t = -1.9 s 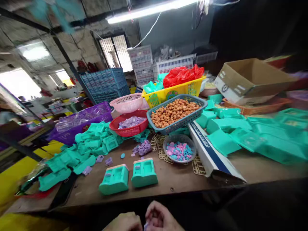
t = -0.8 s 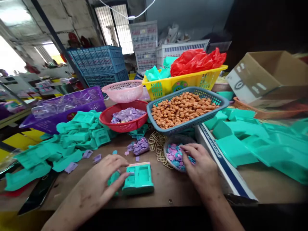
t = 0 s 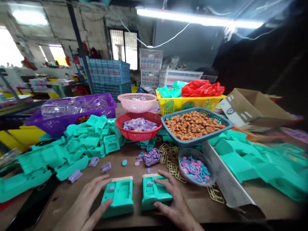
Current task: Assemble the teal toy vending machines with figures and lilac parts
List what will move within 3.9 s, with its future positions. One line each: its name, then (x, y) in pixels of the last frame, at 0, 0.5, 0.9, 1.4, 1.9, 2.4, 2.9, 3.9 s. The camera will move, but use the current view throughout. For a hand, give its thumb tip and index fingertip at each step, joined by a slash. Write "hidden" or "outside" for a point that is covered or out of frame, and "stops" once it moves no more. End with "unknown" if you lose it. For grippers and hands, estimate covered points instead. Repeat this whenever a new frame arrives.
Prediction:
teal toy vending machine: (156, 191) (156, 191) (157, 191) (157, 190) (157, 190) (157, 192) (159, 188) (166, 191)
right hand: (156, 205)/(156, 182) (155, 209)/(156, 181) (156, 206)/(156, 179) (155, 205)/(158, 176) (155, 206)/(158, 177) (155, 211)/(158, 176) (158, 207)/(159, 179) (158, 206)/(171, 165)

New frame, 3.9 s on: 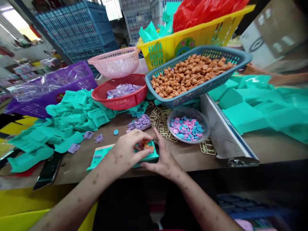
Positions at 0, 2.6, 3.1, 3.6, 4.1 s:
brown toy figure: (143, 145) (147, 152) stops
brown toy figure: (148, 148) (109, 156) stops
clear plastic cover with sticker: hidden hidden (115, 128) (123, 154) (119, 192)
clear plastic cover with sticker: hidden hidden (124, 141) (142, 158) (144, 208)
left hand: (152, 148)/(155, 141) (107, 65)/(111, 73) (117, 127)/(120, 137) (122, 154)/(134, 151) (120, 192)/(126, 176)

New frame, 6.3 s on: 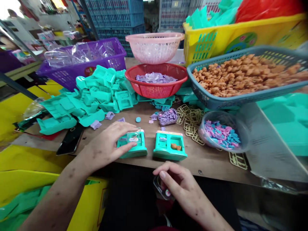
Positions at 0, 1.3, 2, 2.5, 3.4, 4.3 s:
clear plastic cover with sticker: (133, 138) (133, 138) (133, 137) (144, 138) hidden hidden
clear plastic cover with sticker: (163, 187) (162, 189) (162, 189) (169, 169) (180, 141) (179, 142)
left hand: (136, 145)/(141, 131) (137, 157)/(144, 144) (130, 152)/(145, 141) (179, 174)/(195, 156) (183, 148)/(187, 141) (180, 145)/(184, 141)
right hand: (159, 170)/(153, 175) (158, 175)/(154, 178) (159, 176)/(154, 176) (181, 162)/(194, 130) (176, 157)/(186, 135) (182, 155)/(184, 148)

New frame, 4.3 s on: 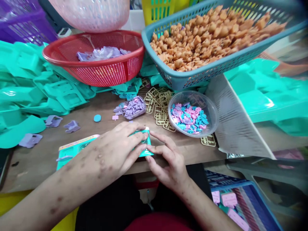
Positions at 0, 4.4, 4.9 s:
teal toy vending machine: (142, 143) (130, 149) (130, 149)
clear plastic cover with sticker: (142, 142) (137, 145) (137, 145)
lilac plastic dispenser part: hidden (37, 143) outside
lilac plastic dispenser part: hidden (94, 136) (135, 210)
left hand: (143, 148)/(150, 139) (78, 140)/(77, 126) outside
right hand: (148, 157)/(148, 150) (143, 184)/(147, 144) (132, 211)/(125, 201)

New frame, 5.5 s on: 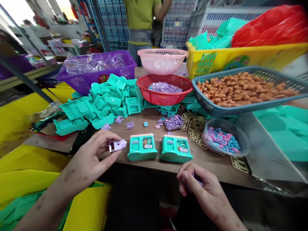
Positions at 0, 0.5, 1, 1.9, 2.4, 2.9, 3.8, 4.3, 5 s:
teal toy vending machine: (142, 147) (142, 147) (139, 149) (140, 148) (140, 146) (141, 147) (140, 146) (139, 145) (134, 147)
brown toy figure: (146, 142) (146, 142) (141, 141) (141, 141) (139, 140) (140, 140) (140, 140) (139, 140) (136, 142)
clear plastic cover with sticker: (148, 143) (148, 143) (142, 141) (142, 141) (141, 140) (142, 140) (141, 140) (140, 138) (135, 141)
lilac plastic dispenser part: (118, 146) (129, 131) (127, 144) (135, 149) (138, 150) (138, 149) (133, 147) (132, 147) (125, 153)
lilac plastic dispenser part: (193, 180) (159, 181) (151, 163) (150, 162) (150, 162) (150, 160) (150, 159) (149, 158) hidden
left hand: (122, 151)/(120, 141) (136, 136)/(137, 129) (128, 149)/(137, 141) (133, 155)/(140, 147) (127, 160)/(139, 147) (132, 155)/(139, 146) (130, 152)/(141, 146) (133, 152)/(142, 146) (128, 150)/(130, 141)
right hand: (183, 172)/(183, 184) (149, 178)/(147, 151) (132, 173)/(141, 157) (140, 165)/(142, 151) (140, 164)/(142, 152) (140, 163)/(142, 151) (141, 163)/(141, 151) (141, 162)/(141, 145) unknown

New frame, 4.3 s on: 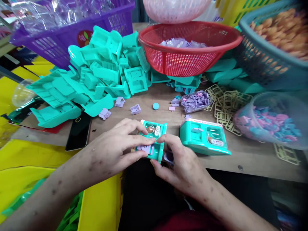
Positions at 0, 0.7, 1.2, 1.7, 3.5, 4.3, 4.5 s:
teal toy vending machine: (153, 139) (148, 142) (148, 138) (153, 143) (150, 144) (158, 128) (158, 128)
brown toy figure: (151, 130) (144, 133) (146, 133) hidden hidden hidden hidden
clear plastic cover with sticker: (154, 130) (145, 134) (148, 135) (154, 136) (150, 142) (195, 142) (195, 142)
lilac plastic dispenser part: (145, 149) (135, 157) (139, 161) (148, 167) hidden (176, 162) (176, 162)
lilac plastic dispenser part: (168, 157) hidden hidden hidden hidden (241, 200) (236, 193)
left hand: (145, 151)/(158, 142) (138, 148)/(139, 134) (141, 141)/(139, 130) (140, 144)/(140, 132) (153, 157)/(144, 141) (220, 199)/(259, 183) (222, 198)/(254, 173)

